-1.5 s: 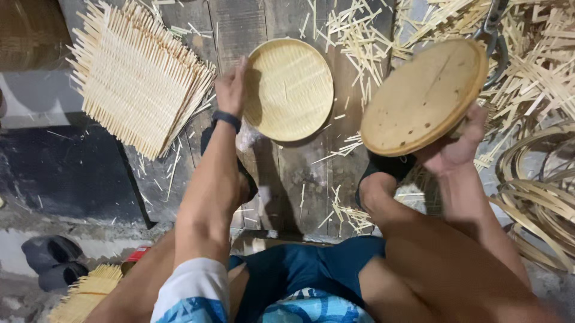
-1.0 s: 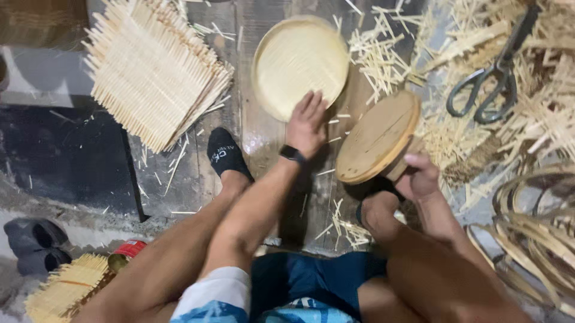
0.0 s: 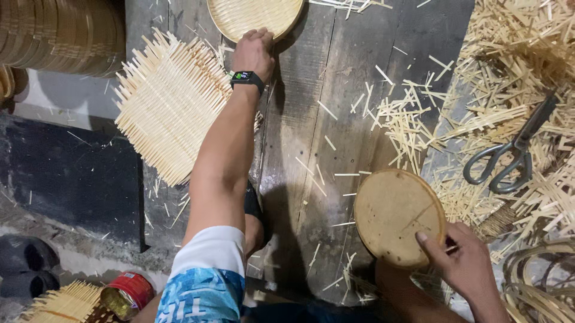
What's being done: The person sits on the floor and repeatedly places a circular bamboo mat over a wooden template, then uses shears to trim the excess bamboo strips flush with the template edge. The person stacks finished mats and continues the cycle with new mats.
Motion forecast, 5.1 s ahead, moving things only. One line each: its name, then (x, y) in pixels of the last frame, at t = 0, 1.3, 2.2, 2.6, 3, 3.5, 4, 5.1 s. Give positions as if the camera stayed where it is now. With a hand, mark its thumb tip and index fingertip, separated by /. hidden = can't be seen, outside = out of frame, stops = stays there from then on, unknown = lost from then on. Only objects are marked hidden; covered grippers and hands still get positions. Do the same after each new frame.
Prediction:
round woven bamboo tray: (255, 5) hidden hidden hidden (256, 28) stops
woven bamboo mat: (175, 106) (349, 140) (374, 149) (376, 151) (363, 153) (364, 158) (386, 181) (386, 181)
thin bamboo hoop: hidden hidden hidden hidden hidden outside outside (417, 243)
left hand: (269, 57)/(271, 32) (340, 203)/(349, 183) (318, 147)/(311, 135) (337, 178)/(347, 148) (343, 210)/(366, 182) (338, 208)/(363, 183) (511, 319)/(512, 271) (360, 168)/(366, 191)
right hand: (421, 236)/(427, 229) (449, 177)/(424, 169) (422, 168)/(426, 162) (419, 166)/(424, 161) (504, 177)/(516, 168) outside outside (491, 221)/(477, 190)

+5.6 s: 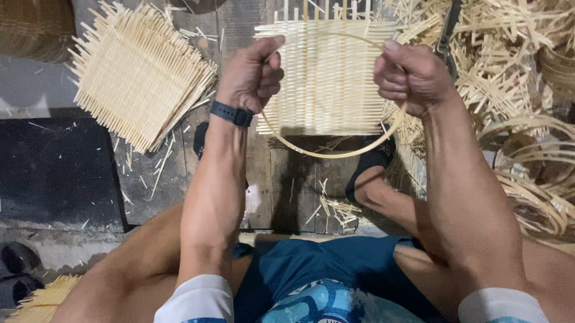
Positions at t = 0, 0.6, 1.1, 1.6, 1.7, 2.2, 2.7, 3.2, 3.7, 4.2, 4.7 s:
woven bamboo mat: (325, 76) (325, 76) (325, 76) (325, 76) (325, 76) (325, 76) (327, 70) (320, 70) (319, 71) (323, 73) (313, 77)
thin bamboo hoop: (331, 95) (319, 80) (320, 84) (315, 87) (313, 89) (315, 89) (329, 82) (321, 82) (319, 81) (321, 83) (313, 86)
left hand: (276, 34)/(270, 57) (273, 77)/(268, 67) (273, 82)/(268, 79) (270, 87)/(267, 84) (268, 87)/(266, 85) (270, 85)/(265, 82) (311, 41)/(305, 47) (314, 29)/(312, 34) (315, 30)/(309, 43) (306, 26)/(302, 34) (277, 52)/(276, 63)
right hand: (389, 42)/(379, 70) (364, 71)/(367, 59) (365, 72)/(368, 68) (359, 74)/(364, 71) (359, 75)/(363, 72) (358, 75)/(362, 72) (296, 135)/(299, 97) (328, 37)/(327, 33) (339, 31)/(345, 40) (325, 14)/(328, 30) (284, 41)/(300, 37)

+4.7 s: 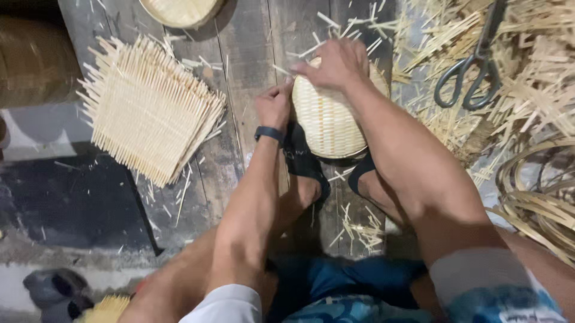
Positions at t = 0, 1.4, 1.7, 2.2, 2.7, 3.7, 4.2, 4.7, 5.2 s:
round wooden template with handle: hidden (335, 95) (334, 112) (330, 112) (340, 121) (349, 119) (349, 122) (347, 122) (341, 124)
woven bamboo mat: (332, 108) (340, 97) (335, 113) (331, 115) (341, 125) (349, 123) (351, 125) (347, 126) (343, 127)
large metal shears: (476, 61) (470, 97) (444, 106) (406, 128) (429, 115) (406, 120) (401, 102) (401, 101) (398, 95)
left hand: (290, 74)/(289, 82) (345, 123)/(337, 94) (344, 140)/(342, 107) (344, 135)/(320, 88) (347, 150)/(349, 101) (359, 143)/(346, 94) (359, 143)/(344, 95) (348, 149)/(345, 99) (360, 143)/(327, 98)
right hand: (296, 65)/(315, 54) (447, 118)/(458, 126) (427, 125)/(435, 128) (388, 137)/(392, 150) (394, 136)/(397, 144) (418, 138)/(436, 132) (416, 115)/(432, 107) (417, 113)/(430, 110) (416, 108)/(430, 105)

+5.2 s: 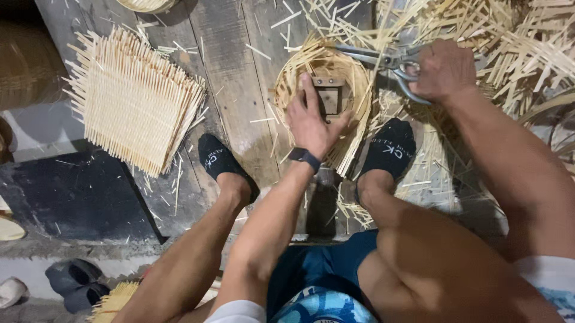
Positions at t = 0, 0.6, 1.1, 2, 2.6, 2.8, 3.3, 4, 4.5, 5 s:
large metal shears: (391, 61) (381, 58) (383, 61) (389, 64) (377, 62) (388, 62) (391, 56) (375, 59) (375, 64) (476, 45)
left hand: (349, 116)/(307, 69) (331, 131)/(336, 76) (332, 126)/(322, 75) (320, 135)/(322, 74) (328, 123)/(308, 68) (321, 125)/(317, 68) (311, 133)/(334, 77) (345, 127)/(337, 91) (326, 139)/(337, 98) (314, 95)/(282, 88)
right hand: (411, 74)/(426, 69) (401, 65)/(421, 59) (400, 72)/(416, 60) (400, 70)/(411, 64) (394, 70)/(412, 49) (399, 73)/(412, 65) (401, 66)/(412, 44) (400, 71)/(420, 63) (388, 66)/(408, 64) (452, 54)/(508, 45)

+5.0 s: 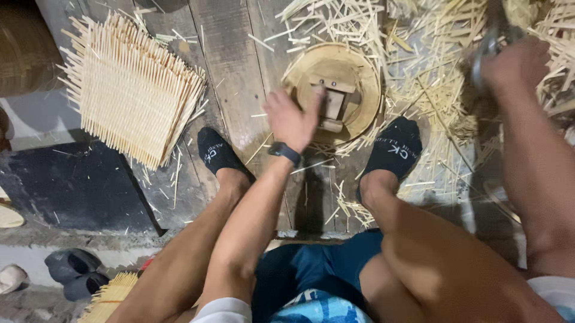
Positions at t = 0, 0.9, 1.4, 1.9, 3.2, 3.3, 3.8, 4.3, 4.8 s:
round wooden template with handle: (333, 94) (344, 101) (340, 99) (340, 86) (380, 93) (398, 94) (379, 117) (387, 130) (395, 129)
woven bamboo mat: (332, 94) (344, 101) (340, 99) (340, 86) (295, 81) (290, 83) (276, 69) outside outside
large metal shears: (492, 40) (461, 35) stops
left hand: (319, 90)/(286, 81) (326, 51)/(319, 47) (295, 94)/(290, 93) (308, 121)/(306, 111) (242, 71)/(259, 89) (233, 63)/(247, 81) (322, 102)/(317, 79) outside outside
right hand: (466, 49)/(526, 41) (379, 85)/(386, 85) (381, 99)/(386, 98) (374, 111)/(372, 117) (419, 83)/(384, 69) (436, 88)/(396, 72) (415, 111)/(390, 94) (423, 126)/(402, 122) (433, 122)/(410, 118)

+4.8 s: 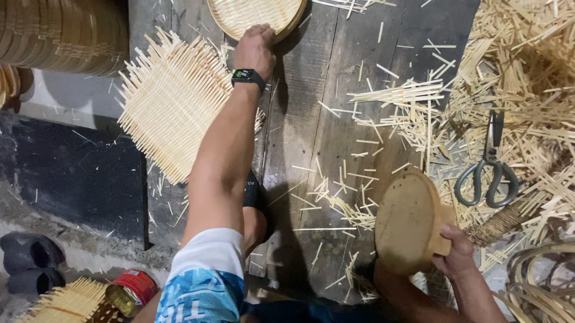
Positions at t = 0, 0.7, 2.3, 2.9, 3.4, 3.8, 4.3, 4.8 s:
round wooden template with handle: (410, 222) (362, 160) hidden hidden hidden hidden hidden hidden
woven bamboo mat: (255, 5) (258, 25) stops
woven bamboo mat: (177, 104) (177, 104) (332, 132) (368, 161) (352, 167) (376, 183) stops
thin bamboo hoop: hidden hidden hidden hidden hidden outside (518, 228) (397, 189)
left hand: (266, 50)/(273, 31) (319, 134)/(321, 133) (319, 198)/(329, 183) (311, 157)/(305, 146) (294, 163)/(270, 138) (302, 142)/(283, 120) (444, 290)/(442, 280) (310, 138)/(309, 160)
right hand: (445, 227)/(422, 213) (397, 172)/(385, 171) (445, 178)/(427, 170) (409, 182)/(413, 171) outside outside outside (514, 177)/(471, 189)

